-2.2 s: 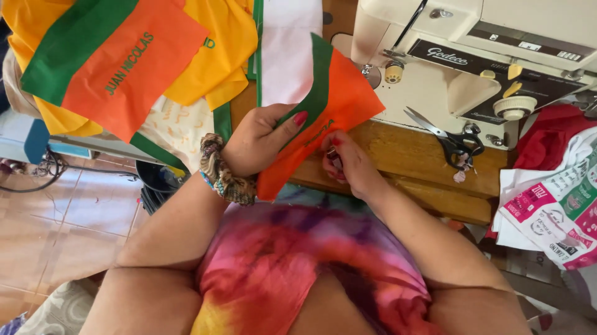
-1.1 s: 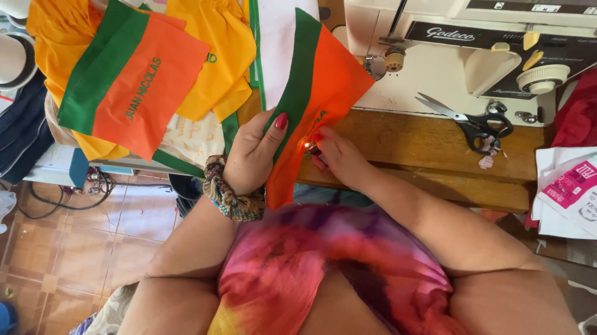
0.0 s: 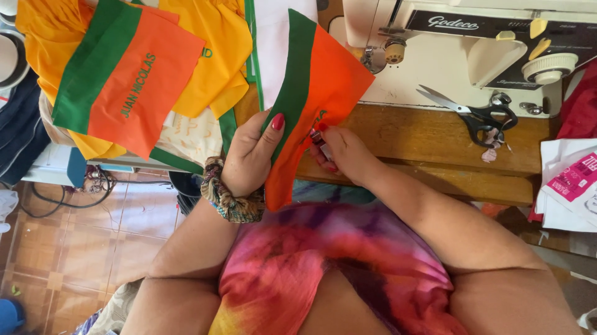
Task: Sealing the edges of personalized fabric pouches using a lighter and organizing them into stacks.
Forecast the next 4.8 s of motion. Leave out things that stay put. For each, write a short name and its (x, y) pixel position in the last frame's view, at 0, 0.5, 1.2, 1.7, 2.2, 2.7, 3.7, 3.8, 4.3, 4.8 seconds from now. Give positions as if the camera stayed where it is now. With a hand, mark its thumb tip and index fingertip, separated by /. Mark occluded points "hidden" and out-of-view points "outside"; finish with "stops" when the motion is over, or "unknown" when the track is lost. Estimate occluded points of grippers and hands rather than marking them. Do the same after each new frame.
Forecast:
orange and green SOFIA pouch: (312, 96) (311, 96) (305, 106) (305, 105) (305, 110) (297, 118) (315, 130) (310, 129) (136, 62) (120, 64)
small purple lighter: (322, 145) (324, 146) (329, 143) (335, 140) (339, 134) (358, 124) (371, 120) (368, 118) (378, 114) (381, 115)
left hand: (283, 113)/(299, 121) (280, 112)/(298, 114) (273, 115)/(296, 116) (273, 116)/(295, 118) (280, 119)/(300, 125) (270, 121)/(291, 124) (273, 118)/(286, 122) (271, 113)/(287, 118) (74, 46)/(77, 28) (225, 90)/(219, 72)
right hand: (318, 125)/(313, 160) (323, 127)/(314, 155) (330, 128)/(319, 151) (335, 125)/(323, 147) (339, 118)/(328, 139) (341, 111)/(345, 106) (329, 124)/(336, 112) (334, 126)/(340, 117) (357, 126)/(347, 117) (360, 124)/(350, 115)

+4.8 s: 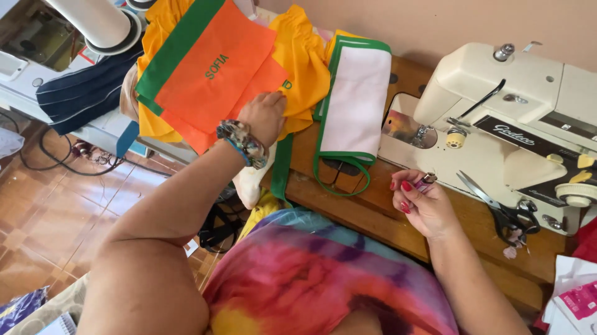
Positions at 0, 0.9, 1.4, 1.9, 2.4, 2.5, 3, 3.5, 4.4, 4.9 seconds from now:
small purple lighter: (424, 183) (426, 176) (456, 183) (446, 158) (419, 140) (421, 140) (425, 147) (423, 156) (370, 125) (371, 101)
yellow gathered DAVID pouch: (298, 70) (351, 151) (356, 149) (339, 135) (325, 151) (324, 149) (330, 152) (341, 154) (337, 140) (335, 126)
left hand: (285, 117)/(285, 101) (320, 149)/(310, 136) (312, 134)/(307, 116) (285, 149)/(292, 127) (301, 216)/(293, 205) (292, 203)/(288, 215) (296, 187)/(302, 186) (317, 201)/(328, 178) (324, 195)/(336, 182) (333, 150)/(331, 162)
right hand: (402, 185)/(395, 175) (395, 172)/(407, 177) (429, 168)/(435, 173) (413, 144)/(414, 135) (395, 135)/(403, 131) (395, 138)/(404, 133) (400, 153)/(405, 148) (406, 154)/(402, 150) (372, 124)/(373, 119) (374, 102)/(375, 93)

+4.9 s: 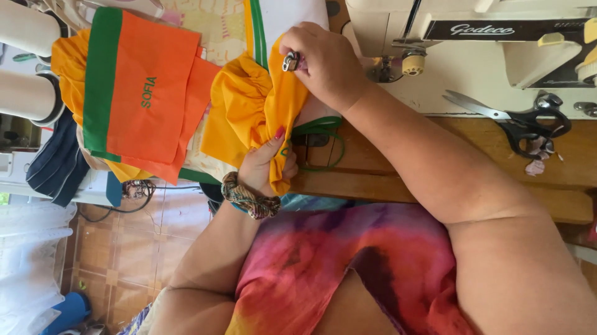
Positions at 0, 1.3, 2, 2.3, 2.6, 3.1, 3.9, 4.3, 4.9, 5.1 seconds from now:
small purple lighter: (292, 61) (292, 128) (294, 140) (293, 141) (293, 139) (296, 131) (297, 129) (290, 144) (297, 123) (299, 120)
yellow gathered DAVID pouch: (261, 110) (240, 90) (245, 89) (246, 90) (249, 89) (256, 93) (251, 98) (253, 97) stops
left hand: (280, 132)/(285, 145) (249, 114)/(256, 112) (257, 115)/(265, 107) (259, 115)/(263, 100) (262, 110)/(264, 95) (269, 120)/(275, 115) (263, 119)/(274, 127) (264, 120)/(278, 124) (276, 127)/(284, 125) (278, 128)/(282, 124)
right hand: (299, 58)/(288, 52) (294, 113)/(286, 128) (292, 129)/(288, 144) (296, 128)/(285, 138) (298, 128)/(284, 134) (297, 111)/(292, 134) (291, 118)/(290, 132) (289, 129)/(292, 130) (303, 104)/(300, 114) (306, 102)/(303, 113)

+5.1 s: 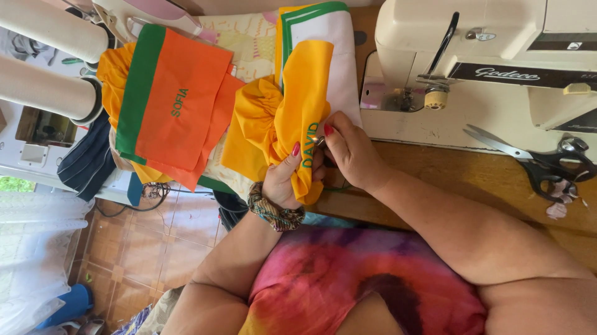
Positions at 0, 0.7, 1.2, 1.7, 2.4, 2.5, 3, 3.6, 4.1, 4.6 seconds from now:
small purple lighter: (321, 142) (326, 137) (334, 129) (350, 110) (318, 153) (316, 153) (317, 147) (318, 146) (326, 129) (339, 121)
yellow gathered DAVID pouch: (283, 119) (286, 120) (284, 127) (283, 133) (274, 126) (275, 126) (277, 124) (279, 124) (278, 127) (283, 130)
left hand: (300, 149)/(305, 145) (299, 147)/(305, 141) (297, 149)/(302, 153) (298, 159)/(298, 165) (296, 151)/(301, 147) (297, 153)/(301, 146) (298, 151)/(302, 144) (299, 153)/(302, 145) (294, 151)/(298, 154) (299, 151)/(299, 161)
right hand: (329, 126)/(325, 136) (334, 119)/(329, 130) (342, 120)/(332, 128) (315, 122)/(329, 119) (313, 137)/(317, 157) (316, 135)/(318, 155) (320, 130)/(320, 145) (325, 132)/(323, 140) (313, 137)/(317, 132) (316, 131)/(324, 133)

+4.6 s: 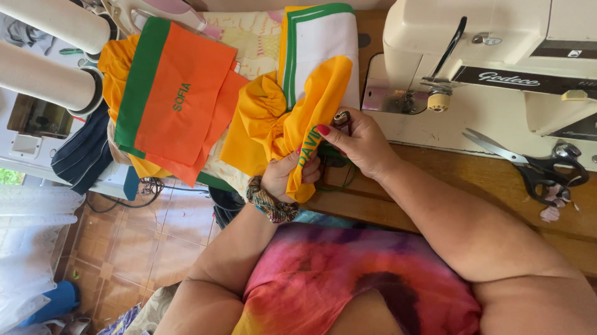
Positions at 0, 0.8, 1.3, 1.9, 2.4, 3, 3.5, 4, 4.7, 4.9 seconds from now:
small purple lighter: (341, 119) (354, 110) (339, 126) (334, 135) (334, 137) (211, 102) (270, 62) (283, 68) (268, 90) (279, 84)
yellow gathered DAVID pouch: (287, 126) (187, 77) (147, 92) (190, 49) (197, 101) (218, 77) (246, 26) (259, 31) hidden hidden
orange DAVID pouch: hidden hidden hidden hidden hidden (184, 109) (231, 72) (258, 96) (182, 31) (188, 23)
yellow gathered SHEILA pouch: (115, 70) (115, 70) (115, 70) (115, 70) (115, 70) (115, 70) (176, 94) (204, 77) (243, 98) (251, 93)
left hand: (301, 148)/(301, 158) (114, 61)/(135, 83) (110, 99)/(119, 114) (143, 59)/(149, 55) (161, 147)/(117, 144) (207, 141)/(207, 138) (146, 112)/(136, 110) (200, 128)/(189, 114) (150, 122)/(118, 113) (149, 117)/(124, 114)
right hand: (319, 129)/(327, 131) (334, 116)/(341, 123) (328, 125)/(325, 118) (319, 147)/(318, 126) (317, 137)/(312, 127) (196, 121)/(212, 105) (246, 70)/(255, 59) (261, 76)/(275, 68) (240, 91)/(247, 71) (250, 93)/(261, 64)

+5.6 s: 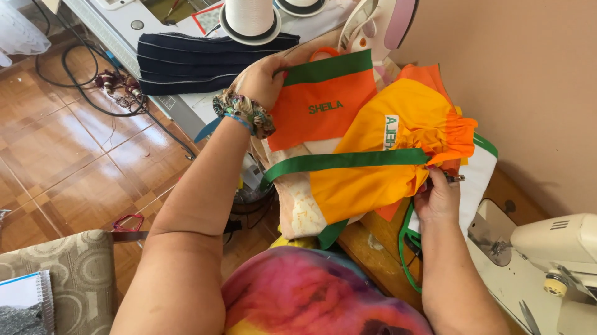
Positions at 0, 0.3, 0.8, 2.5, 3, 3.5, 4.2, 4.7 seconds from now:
small purple lighter: (454, 179) (452, 180) (452, 179) hidden hidden hidden (461, 254) (456, 257)
yellow gathered DAVID pouch: hidden hidden (456, 123) hidden hidden (321, 136) stops
orange DAVID pouch: (424, 77) (423, 77) (418, 149) hidden hidden hidden hidden hidden
yellow gathered SHEILA pouch: (390, 149) (390, 149) (365, 146) (252, 168) stops
orange and green SHEILA pouch: (322, 99) (321, 101) (303, 101) hidden hidden hidden hidden hidden
orange VALENTINA pouch with yellow fabric: hidden hidden hidden outside outside outside (387, 140) (383, 164)
left hand: (280, 73)/(293, 67) (289, 83)/(285, 64) (376, 136)/(379, 107) outside outside outside (349, 118)/(336, 79) (391, 117)/(389, 109)
right hand: (426, 165)/(439, 154) (425, 166)/(439, 152) (422, 153)/(437, 145) unknown

